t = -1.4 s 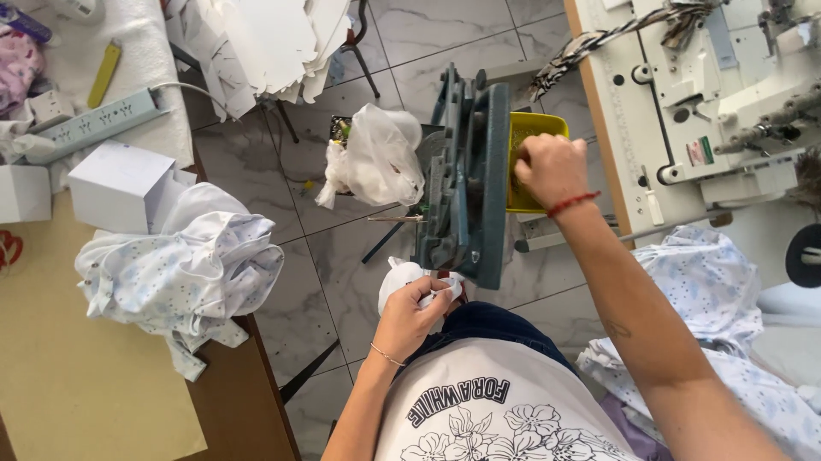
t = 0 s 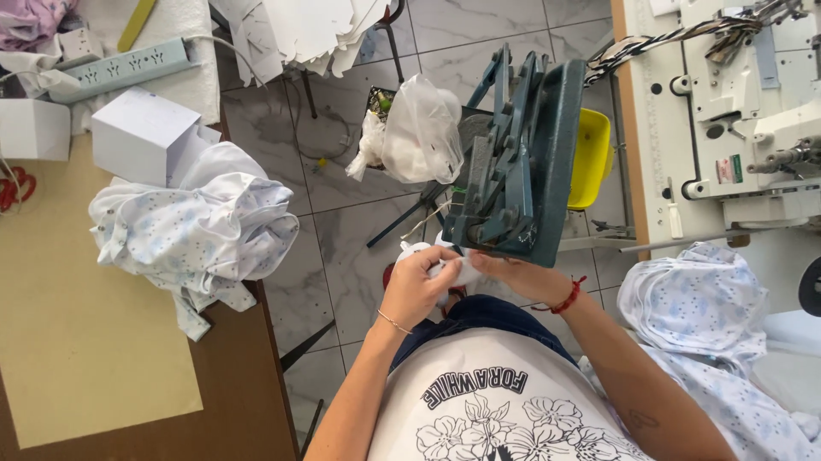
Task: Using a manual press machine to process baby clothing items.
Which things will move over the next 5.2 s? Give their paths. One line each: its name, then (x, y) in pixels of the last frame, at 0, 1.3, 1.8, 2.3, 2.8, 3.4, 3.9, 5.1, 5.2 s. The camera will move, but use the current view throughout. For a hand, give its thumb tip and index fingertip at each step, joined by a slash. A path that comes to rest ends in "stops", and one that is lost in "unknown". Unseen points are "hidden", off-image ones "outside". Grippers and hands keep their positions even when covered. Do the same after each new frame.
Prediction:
white baby garment: (436, 260) (404, 224) (437, 254) (438, 258) (503, 285) (431, 285) (439, 281) stops
left hand: (461, 264)/(462, 262) (446, 239)/(443, 241) (449, 238)/(448, 238) (420, 276)/(418, 261) (458, 311)/(435, 287) (406, 289)/(395, 280) (439, 319)/(426, 307) (456, 301)/(425, 279) (455, 300)/(424, 279)
right hand: (489, 242)/(472, 236) (486, 247)/(484, 241) (465, 228)/(467, 220) (491, 259)/(482, 261) (562, 251)/(556, 243) (451, 269)/(448, 274) (457, 260)/(442, 273) (535, 182)/(534, 183) (536, 182)/(534, 182)

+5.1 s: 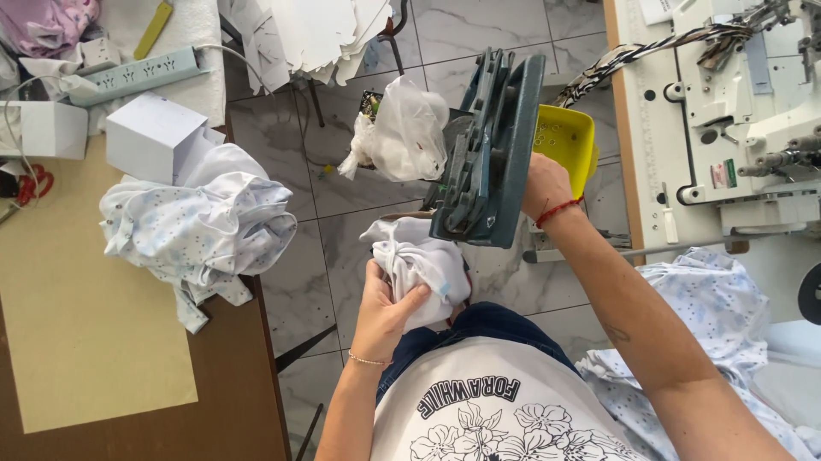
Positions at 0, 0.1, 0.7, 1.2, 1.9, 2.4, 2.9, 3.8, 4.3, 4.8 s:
white baby garment: (418, 266) (416, 268) (420, 269) (426, 272) (432, 270) (423, 271) (414, 264) (405, 262) (399, 256) (445, 283)
left hand: (428, 286)/(400, 266) (428, 285)/(400, 266) (435, 287)/(399, 260) (437, 286)/(403, 258) (442, 284)/(409, 256) (436, 282)/(402, 256) (427, 274)/(393, 251) (419, 267)/(386, 248) (426, 273)/(368, 253) (446, 251)/(444, 251)
right hand: (515, 177)/(515, 179) (516, 177)/(515, 178) (470, 223)/(468, 209) (459, 232)/(453, 210) (545, 186)/(544, 185) (545, 184)/(549, 185) (491, 211)/(502, 210) (453, 242)/(454, 249) (443, 271)/(438, 264) (455, 238)/(458, 230)

